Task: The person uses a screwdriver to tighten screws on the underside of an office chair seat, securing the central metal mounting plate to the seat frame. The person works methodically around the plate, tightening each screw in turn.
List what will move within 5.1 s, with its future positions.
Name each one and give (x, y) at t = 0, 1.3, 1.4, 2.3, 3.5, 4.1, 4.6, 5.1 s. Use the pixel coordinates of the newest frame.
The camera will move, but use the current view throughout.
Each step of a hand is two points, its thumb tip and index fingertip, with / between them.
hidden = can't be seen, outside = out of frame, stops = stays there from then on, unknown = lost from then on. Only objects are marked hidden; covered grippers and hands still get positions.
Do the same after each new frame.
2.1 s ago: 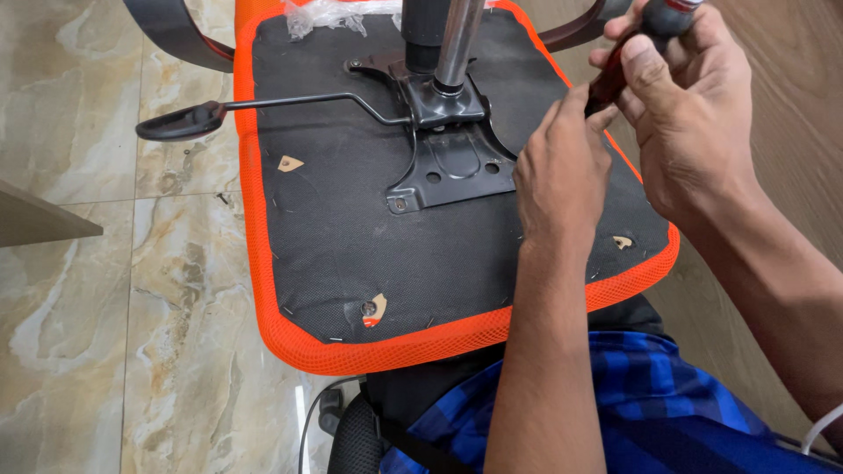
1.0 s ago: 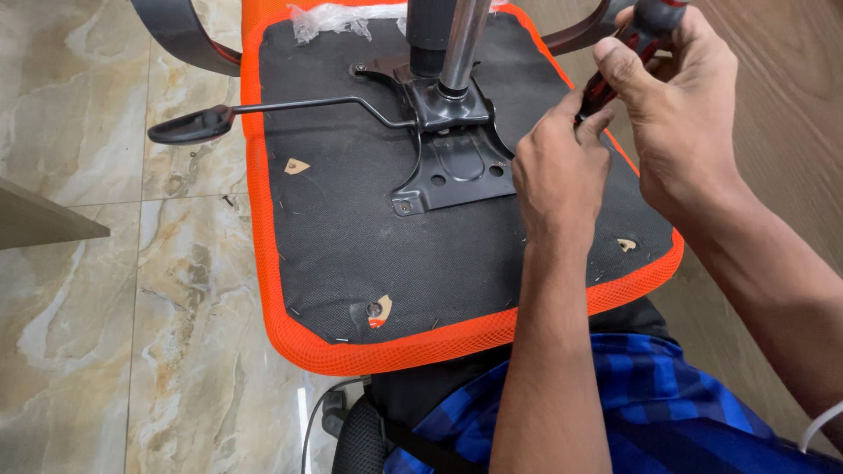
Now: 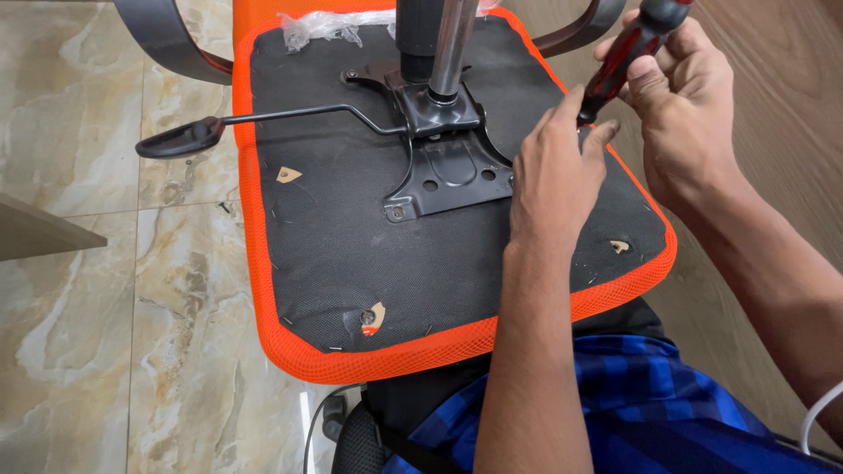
red and black screwdriver: (611, 75) (606, 81) (604, 82) (603, 79) (606, 102) (589, 93) (601, 87) (587, 91)
left hand: (606, 121)/(580, 90) (595, 121)/(581, 92) (595, 120)/(578, 98) (597, 117)/(577, 95) (508, 187)/(506, 162) (570, 132)/(566, 124) (567, 150)/(564, 133) (568, 142)/(555, 141)
right hand: (628, 59)/(629, 25) (634, 55)/(629, 19) (637, 61)/(628, 28) (610, 70)/(614, 35) (633, 62)/(641, 51) (622, 84)/(625, 38) (607, 75)/(629, 24) (600, 74)/(620, 25)

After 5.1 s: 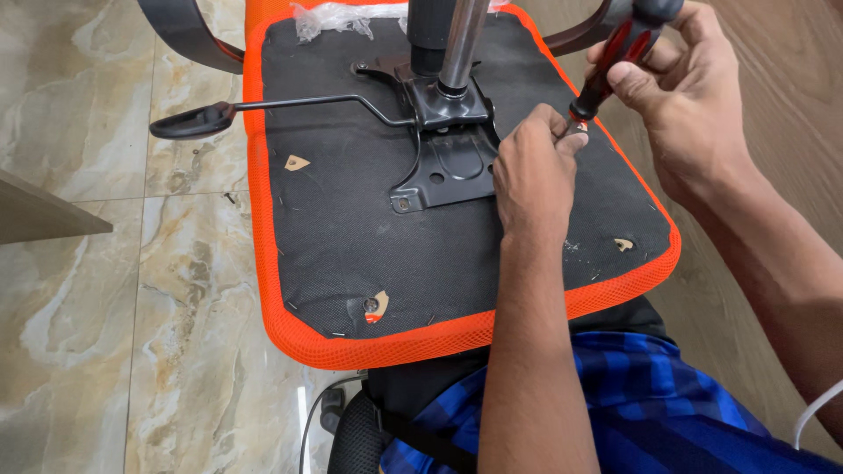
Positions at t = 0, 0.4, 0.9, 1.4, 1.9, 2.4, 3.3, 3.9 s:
red and black screwdriver: (601, 82) (602, 81) (604, 78) (603, 71) (614, 63) (608, 66) (612, 69) (615, 68)
left hand: (580, 134)/(567, 133) (574, 133)/(573, 128) (569, 132)/(570, 127) (602, 103)/(592, 90) (604, 106)/(585, 81) (608, 104)/(580, 72) (609, 106)/(579, 92) (607, 108)/(583, 91)
right hand: (615, 64)/(637, 14) (600, 78)/(611, 45) (598, 70)/(610, 33) (610, 80)/(607, 35) (612, 80)/(615, 32) (605, 86)/(606, 38) (603, 88)/(607, 48) (602, 86)/(611, 55)

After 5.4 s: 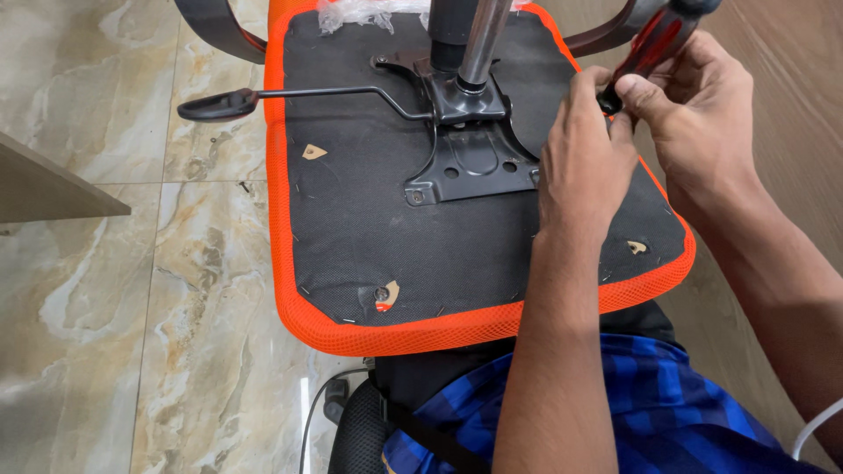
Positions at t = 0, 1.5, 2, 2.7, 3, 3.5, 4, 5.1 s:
red and black screwdriver: (632, 71) (534, 121) (522, 124) (529, 133) (536, 137) (541, 139) (540, 141) (532, 143)
left hand: (628, 109)/(604, 76) (540, 150)/(517, 143) (532, 154)/(513, 156) (535, 164)/(516, 169) (538, 167)/(518, 171) (541, 172)/(520, 168) (542, 173)/(517, 172) (533, 179)/(510, 175)
right hand: (622, 81)/(632, 50) (555, 182)/(565, 166) (557, 183)/(547, 157) (548, 178)/(560, 159) (551, 181)/(548, 166) stops

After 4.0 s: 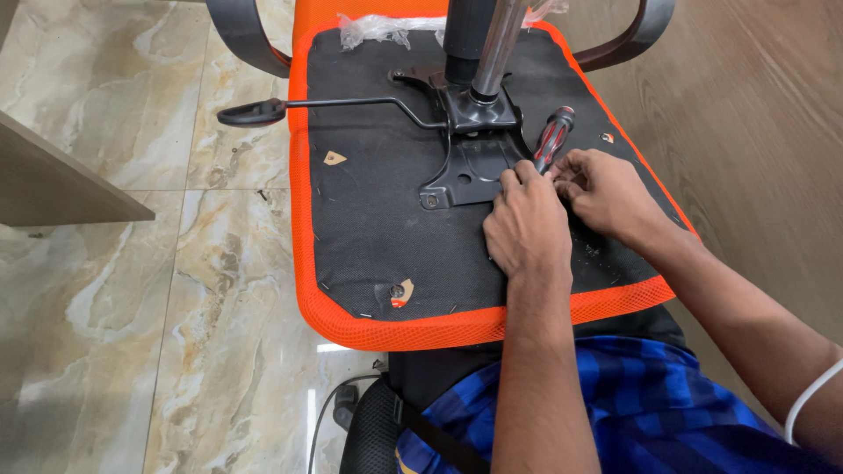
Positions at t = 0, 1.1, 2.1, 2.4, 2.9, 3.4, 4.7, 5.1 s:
red and black screwdriver: (547, 149) (539, 150) (540, 153) (539, 153) (539, 152) (538, 151) (397, 167) (389, 170)
left hand: (549, 179)/(525, 179) (540, 185)/(517, 181) (541, 189)/(517, 181) (540, 187)/(517, 181) (539, 183)/(518, 181) (539, 185)/(519, 183) (420, 189)/(402, 196) (410, 192)/(397, 198)
right hand: (560, 188)/(557, 177) (559, 191)/(552, 176) (556, 192)/(551, 175) (560, 188)/(559, 178) (557, 187)/(561, 177) (571, 190)/(556, 186) (448, 189)/(442, 182) (433, 190)/(429, 181)

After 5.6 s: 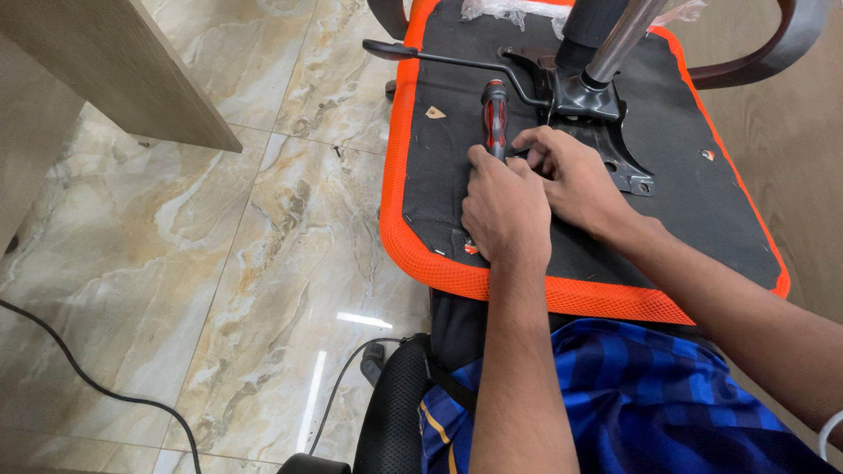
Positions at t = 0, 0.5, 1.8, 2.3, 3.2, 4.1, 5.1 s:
red and black screwdriver: (495, 134) (493, 135) (491, 132) (491, 131) (491, 132) (609, 69) (620, 59)
left hand: (511, 160)/(493, 167) (510, 161)/(495, 170) (509, 157)/(495, 168) (508, 158)/(494, 167) (507, 158)/(492, 165) (559, 130)/(532, 73) (522, 171)/(513, 158)
right hand: (522, 177)/(520, 149) (518, 168)/(537, 170) (523, 168)/(533, 166) (527, 169)/(520, 157) (531, 175)/(519, 159) (598, 72)/(585, 80) (591, 73)/(590, 69)

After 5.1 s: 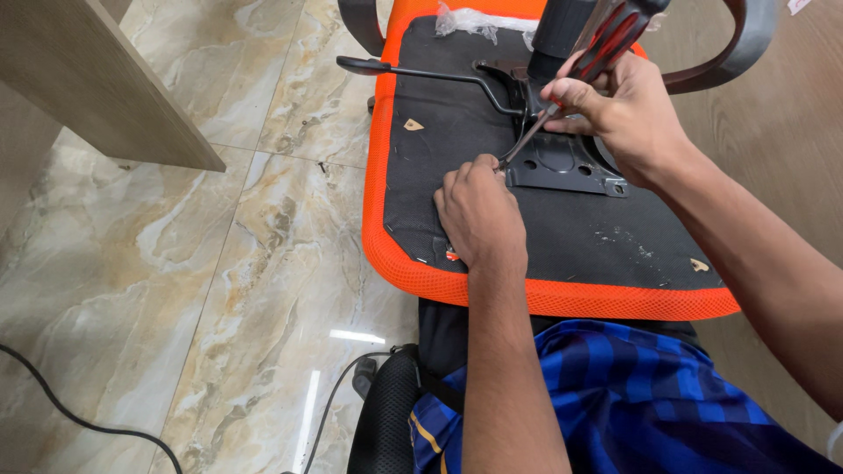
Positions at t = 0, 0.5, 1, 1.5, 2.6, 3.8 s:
red and black screwdriver: (586, 68) (563, 76) (562, 65) (558, 68) (560, 63) (560, 70)
left hand: (500, 178)/(491, 166) (533, 132)/(526, 124) (554, 119)/(528, 97) (549, 114)/(531, 107) (553, 102)/(543, 75) (561, 107)/(530, 79)
right hand: (559, 83)/(559, 79) (522, 108)/(541, 77) (529, 92)/(549, 51) (549, 79)/(544, 46) (560, 84)/(551, 49) (554, 74)/(558, 43)

